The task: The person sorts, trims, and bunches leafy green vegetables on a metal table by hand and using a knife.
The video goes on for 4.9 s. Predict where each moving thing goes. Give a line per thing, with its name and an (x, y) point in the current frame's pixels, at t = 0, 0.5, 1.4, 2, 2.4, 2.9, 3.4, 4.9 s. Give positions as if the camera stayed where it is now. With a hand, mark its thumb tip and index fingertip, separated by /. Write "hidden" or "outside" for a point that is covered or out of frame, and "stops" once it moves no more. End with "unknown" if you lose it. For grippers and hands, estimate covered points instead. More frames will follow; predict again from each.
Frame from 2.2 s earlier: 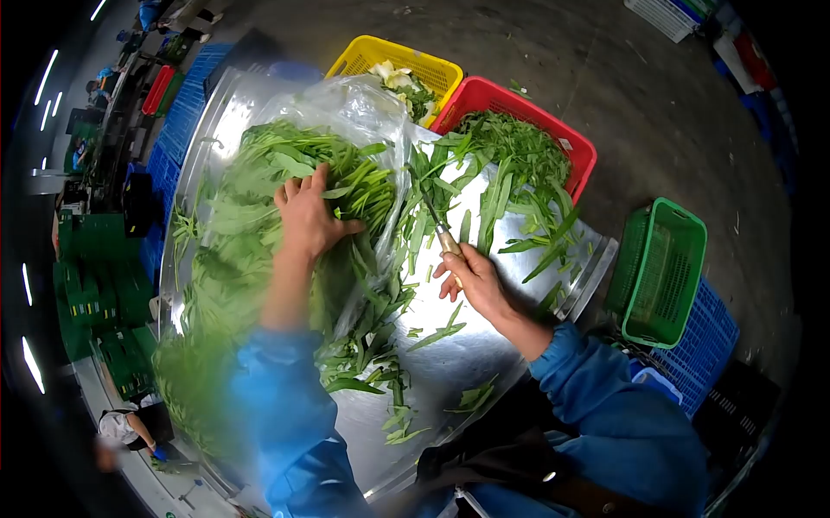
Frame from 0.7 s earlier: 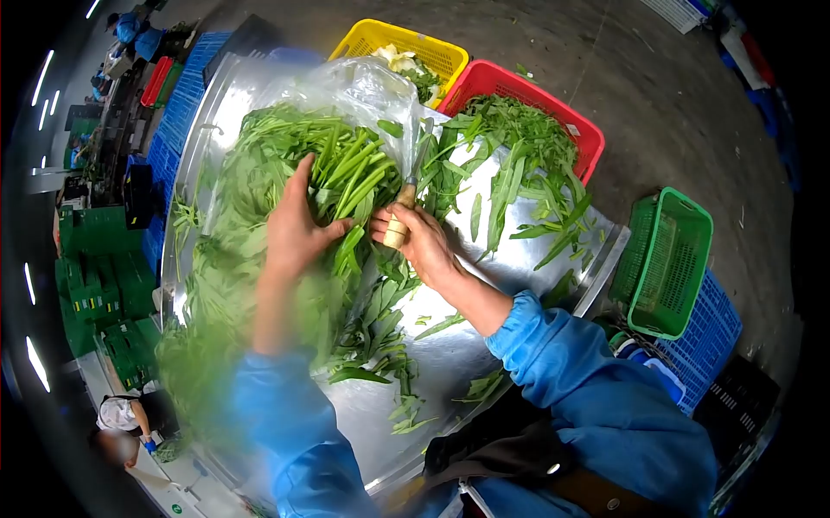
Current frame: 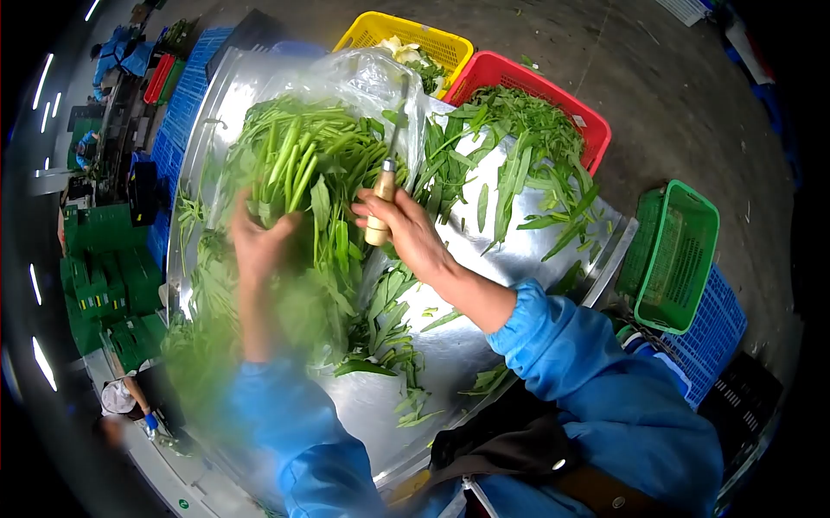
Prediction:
wooden-handled knife: (389, 166) (392, 145) (364, 168) (372, 270) (313, 416) (309, 431) (362, 407) (374, 395)
bunch of water spinach: (279, 227) (300, 204) (242, 265) (253, 481) (279, 504) (303, 501) (342, 462) (331, 439)
left hand: (298, 215)/(266, 178) (318, 217)/(273, 176) (270, 290)/(218, 281) (254, 514)/(217, 506) outside (331, 516)/(300, 496) (378, 462)/(358, 451) (349, 417)/(325, 409)
right hand: (373, 196)/(365, 190) (391, 169)/(367, 173) (362, 194)/(345, 197) (367, 330)/(355, 317) (329, 459)/(320, 445) (327, 470)/(319, 457) (374, 428)/(364, 419) (363, 421)/(373, 411)

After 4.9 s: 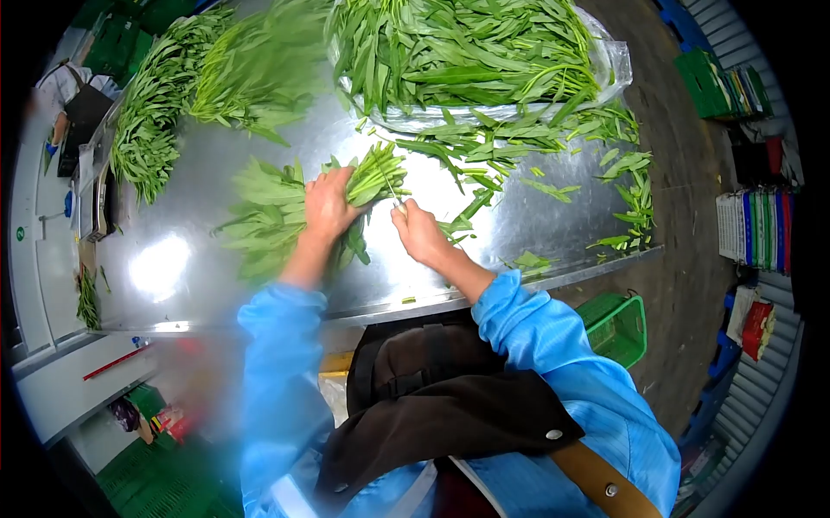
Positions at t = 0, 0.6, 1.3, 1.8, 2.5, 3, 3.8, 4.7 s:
wooden-handled knife: (398, 205) (470, 233) (502, 184) stops
bunch of water spinach: (311, 210) (314, 217) (323, 231) (338, 211) (334, 208) (340, 225) (353, 257) (342, 255)
left hand: (363, 200)/(352, 169) (379, 207)/(360, 176) (294, 216)/(283, 181) (319, 261)/(291, 210) (280, 240)/(283, 192) (282, 246)/(279, 205) (279, 242)/(266, 218) (280, 249)/(263, 218)
right hand: (392, 210)/(403, 212) (465, 243)/(474, 243) (340, 276)/(352, 284) (323, 262)/(325, 267) (452, 237)/(445, 236) (381, 192)/(390, 165) (415, 162)/(395, 157) (448, 142)/(433, 142)

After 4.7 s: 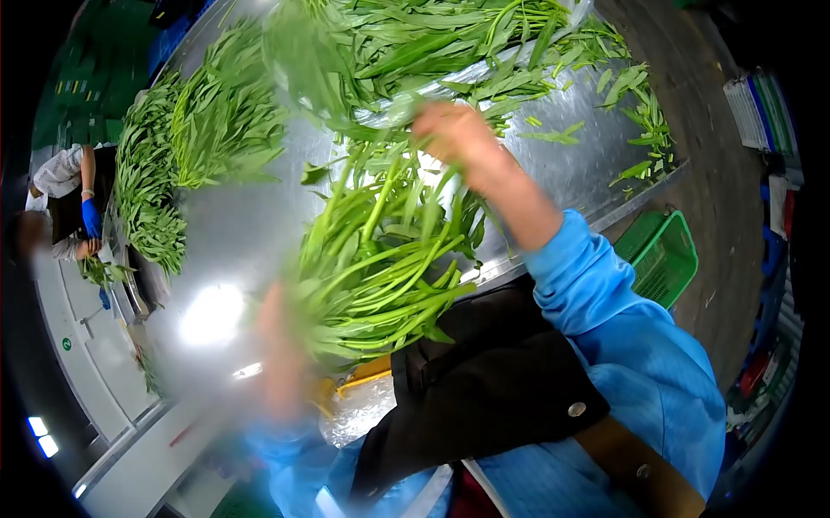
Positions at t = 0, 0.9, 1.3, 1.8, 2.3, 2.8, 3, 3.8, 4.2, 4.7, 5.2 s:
bunch of water spinach: (357, 278) (315, 260) (305, 257) (321, 260) (347, 256) (345, 253) (320, 250) (320, 262) (319, 262) (303, 261) (312, 262)
left hand: (296, 295)/(272, 269) (312, 287)/(262, 252) (300, 289)/(239, 269) (315, 288)/(250, 257) (340, 289)/(276, 244) (325, 288)/(265, 246) (313, 291)/(251, 252) (320, 304)/(290, 271) (323, 300)/(283, 264) (300, 309)/(304, 299) (311, 310)/(322, 296)
right hand: (415, 138)/(402, 142) (424, 120)/(415, 132) (442, 128)/(437, 130) (372, 241)/(376, 217) (416, 184)/(398, 191) (440, 183)/(444, 198) (456, 145)/(446, 128) (424, 142)/(434, 132) (369, 207)/(367, 214) (354, 219)/(371, 181) (408, 118)/(418, 69)

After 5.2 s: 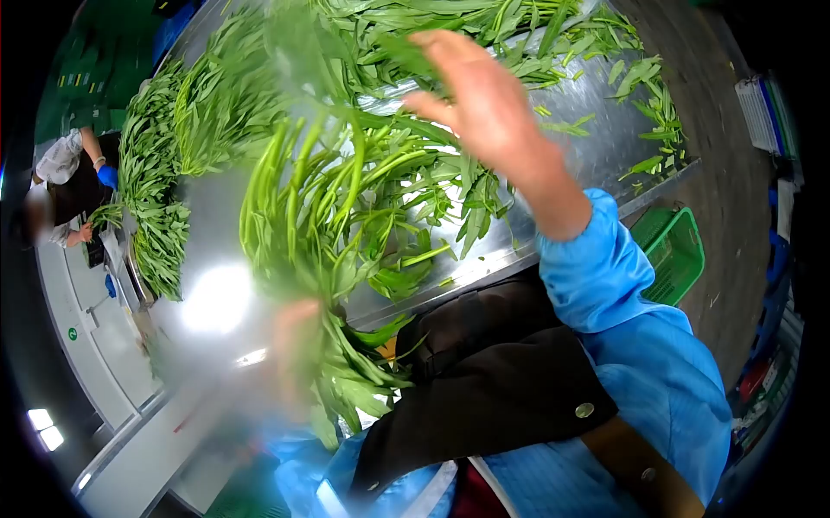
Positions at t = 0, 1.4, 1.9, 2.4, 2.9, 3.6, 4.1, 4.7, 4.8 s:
bunch of water spinach: (311, 253) (288, 261) (291, 256) (277, 280) (301, 266) (290, 282) (280, 286) (274, 314) (268, 315)
left hand: (310, 301)/(322, 287) (306, 324)/(309, 306) (283, 329)/(295, 308) (263, 348)/(274, 337) (289, 331)/(302, 307) (281, 343)/(300, 330) (283, 338)/(306, 316) (248, 391)/(253, 367) (247, 392)/(250, 370)
right hand: (410, 105)/(420, 55) (462, 119)/(464, 100) (388, 186)/(379, 196) (473, 124)/(455, 65) (433, 128)/(446, 157) (429, 125)/(414, 95) (397, 204)/(387, 225) (277, 237)/(258, 212) (270, 258)/(264, 244)

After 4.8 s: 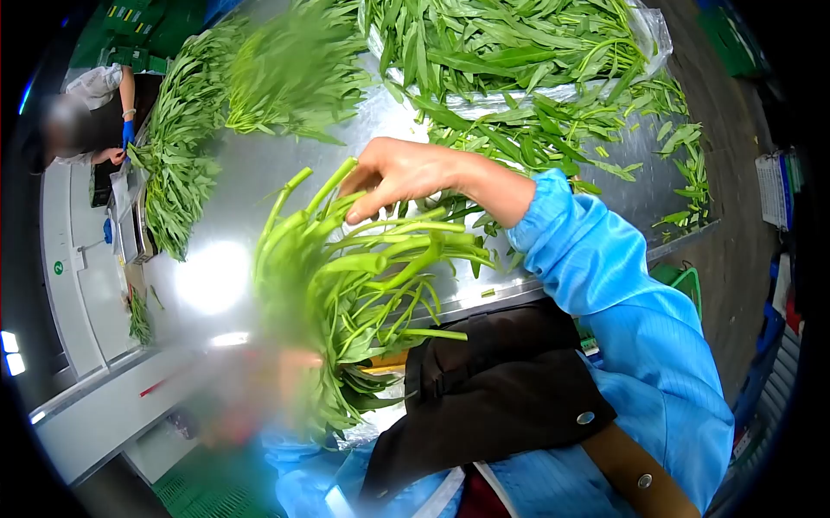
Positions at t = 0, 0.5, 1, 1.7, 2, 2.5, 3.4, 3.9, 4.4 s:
bunch of water spinach: (324, 285) (268, 277) (347, 233) (331, 247) (331, 247) (326, 253) (360, 240) (356, 244) (352, 238)
loose leaf trimmings: hidden (462, 223) (462, 223) (431, 229) (463, 243) (470, 248) stops
left hand: (267, 370)/(275, 346) (259, 350)/(253, 324) (311, 274)/(296, 234) (322, 329)/(302, 299) (387, 312)/(372, 289) (383, 290)/(373, 277) (357, 295)/(379, 271) (382, 302)/(382, 275) (377, 300)/(379, 279)
right hand: (357, 219)/(343, 205) (399, 174)/(396, 175) (515, 220)/(514, 213) (422, 200)/(402, 186) (493, 236)/(472, 230) (287, 200)/(286, 194) (401, 254)/(403, 252) (405, 292)/(390, 252) (408, 277)/(404, 262)

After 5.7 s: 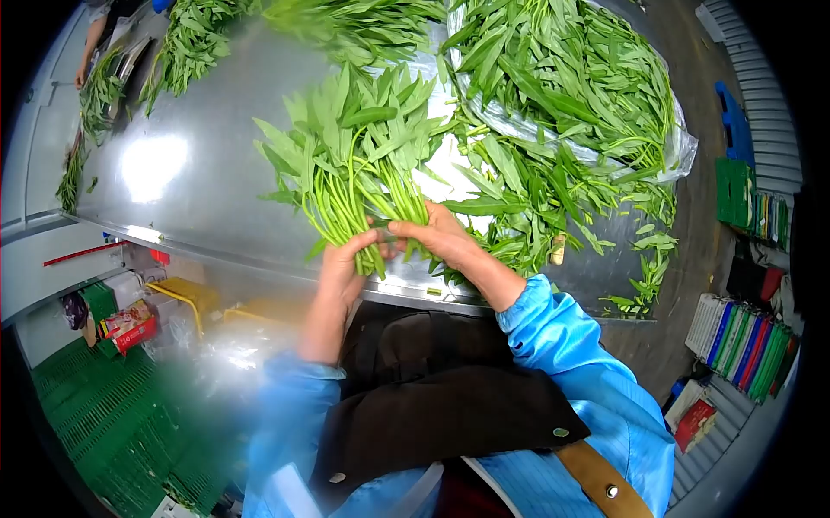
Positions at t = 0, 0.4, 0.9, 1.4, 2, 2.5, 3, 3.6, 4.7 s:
bunch of water spinach: (357, 162) (208, 183) (339, 167) (326, 169) (337, 170) (341, 169) (346, 169) stops
left hand: (368, 232)/(369, 220) (215, 219)/(212, 211) (370, 230)/(360, 217) (339, 243)/(336, 224) (370, 232)/(363, 213) (382, 244)/(376, 216) (397, 250)/(385, 223) (394, 246)/(384, 220) (400, 239)/(382, 214)
right hand: (394, 225)/(392, 215) (493, 133)/(493, 141) (370, 219)/(368, 219) (422, 182)/(420, 192) (373, 200)/(366, 205) (381, 218)/(394, 218) (385, 183)/(396, 175) (403, 223)/(398, 219) (392, 219)/(390, 206)

